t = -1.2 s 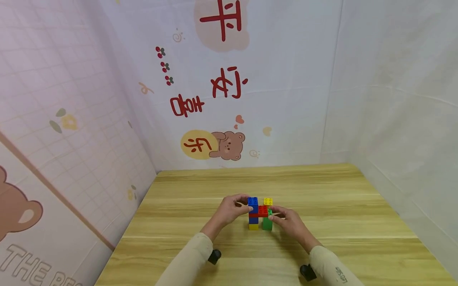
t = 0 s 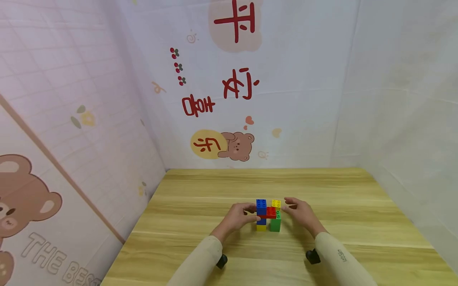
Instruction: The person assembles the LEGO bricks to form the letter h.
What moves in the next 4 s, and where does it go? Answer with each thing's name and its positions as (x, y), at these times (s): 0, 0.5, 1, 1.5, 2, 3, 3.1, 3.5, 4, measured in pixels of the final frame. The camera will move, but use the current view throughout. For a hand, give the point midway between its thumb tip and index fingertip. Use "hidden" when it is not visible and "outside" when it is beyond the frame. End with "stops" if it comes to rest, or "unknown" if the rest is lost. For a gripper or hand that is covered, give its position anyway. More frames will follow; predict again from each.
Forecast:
yellow square LEGO brick: (276, 203) (278, 202) (273, 189) (264, 194) (261, 197) stops
right hand: (285, 205) (281, 205) (276, 191) (267, 195) (263, 198) (264, 200) (264, 200) (269, 205) (279, 217)

